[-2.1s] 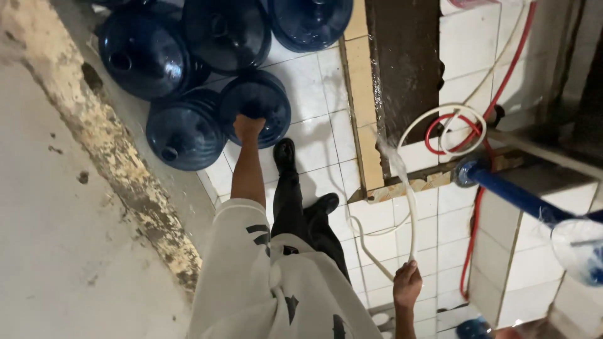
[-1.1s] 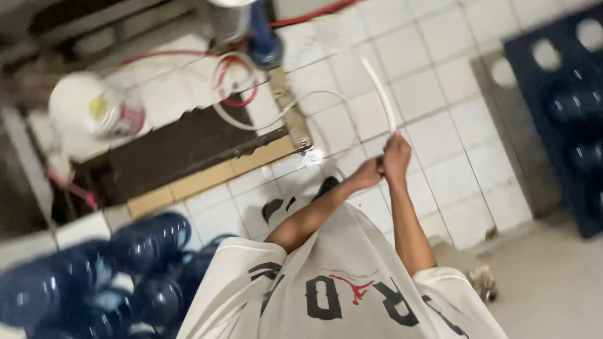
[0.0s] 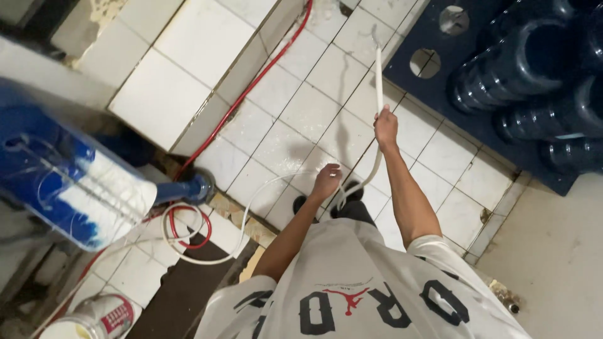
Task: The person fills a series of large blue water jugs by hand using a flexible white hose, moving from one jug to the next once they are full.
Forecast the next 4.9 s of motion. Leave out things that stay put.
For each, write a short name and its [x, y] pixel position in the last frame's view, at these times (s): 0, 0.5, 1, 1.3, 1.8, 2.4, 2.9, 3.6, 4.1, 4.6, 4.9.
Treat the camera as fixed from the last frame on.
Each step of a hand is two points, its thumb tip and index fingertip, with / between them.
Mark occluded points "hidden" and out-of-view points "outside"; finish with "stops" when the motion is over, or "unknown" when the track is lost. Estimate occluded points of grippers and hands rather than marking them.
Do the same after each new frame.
flexible white hose: [380, 99] [396, 59] [424, 24] outside outside outside outside outside outside outside outside
left hand: [345, 169]/[342, 162] [398, 107]/[398, 107] [369, 63]/[360, 59] [292, 31]/[285, 33] outside/[253, 1] outside outside outside outside outside outside
right hand: [386, 105]/[375, 120] [393, 65]/[391, 75] [421, 34]/[420, 43] [427, 7]/[427, 22] outside outside outside outside outside outside outside

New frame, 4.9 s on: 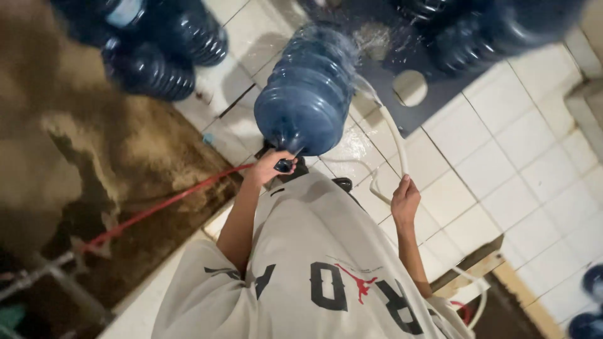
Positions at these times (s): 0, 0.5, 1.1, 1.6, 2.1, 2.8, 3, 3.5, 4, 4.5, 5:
flexible white hose: [403, 158] [468, 254] [515, 247] [546, 283] [546, 332] outside outside outside outside outside outside
large blue water jug: [307, 90] [431, 116] [495, 197] [543, 204] [570, 157] outside outside outside [577, 303] [575, 306] [570, 312]
left hand: [291, 155]/[294, 157] [427, 173]/[422, 176] [518, 205]/[511, 202] outside/[596, 219] outside outside outside outside outside outside outside/[602, 333]
right hand: [408, 177]/[397, 190] [467, 270]/[446, 275] [513, 263]/[486, 259] [539, 291]/[515, 279] [542, 336]/[520, 321] outside outside outside outside outside outside

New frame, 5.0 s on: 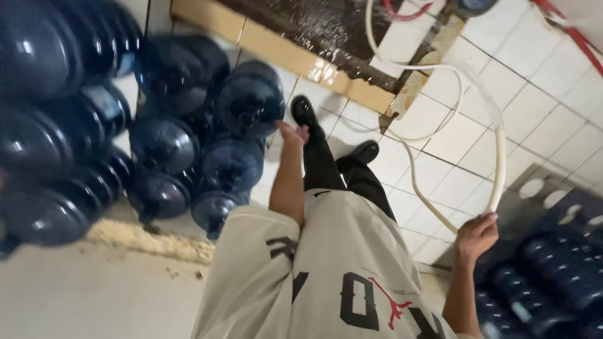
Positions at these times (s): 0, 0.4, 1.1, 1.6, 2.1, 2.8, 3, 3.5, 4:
flexible white hose: [497, 193] [526, 256] [567, 302] outside outside outside outside outside outside
left hand: [274, 113]/[304, 120] [391, 122]/[389, 126] [461, 170]/[457, 174] [494, 162]/[488, 166] outside outside outside outside outside
right hand: [497, 213]/[474, 224] [514, 270]/[489, 267] [552, 303]/[539, 295] outside outside outside outside outside outside

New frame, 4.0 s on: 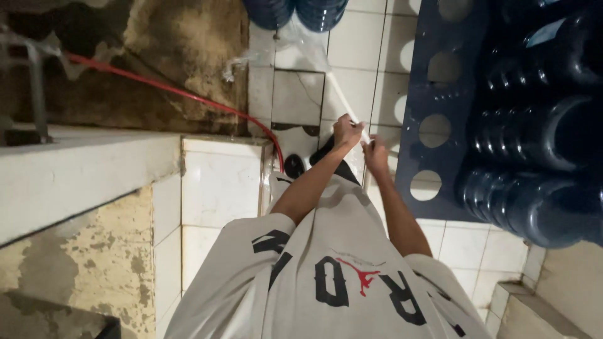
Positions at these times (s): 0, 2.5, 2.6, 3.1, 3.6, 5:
flexible white hose: [354, 120] [410, 129] [409, 137] [392, 156] [388, 158] [415, 144]
large blue water jug: hidden hidden [319, 41] [359, 78] [346, 86] [341, 78]
right hand: [362, 142]/[366, 142] [410, 147]/[399, 165] [410, 153]/[400, 171] [395, 170]/[389, 189] [392, 173]/[387, 194] [413, 159]/[397, 179]

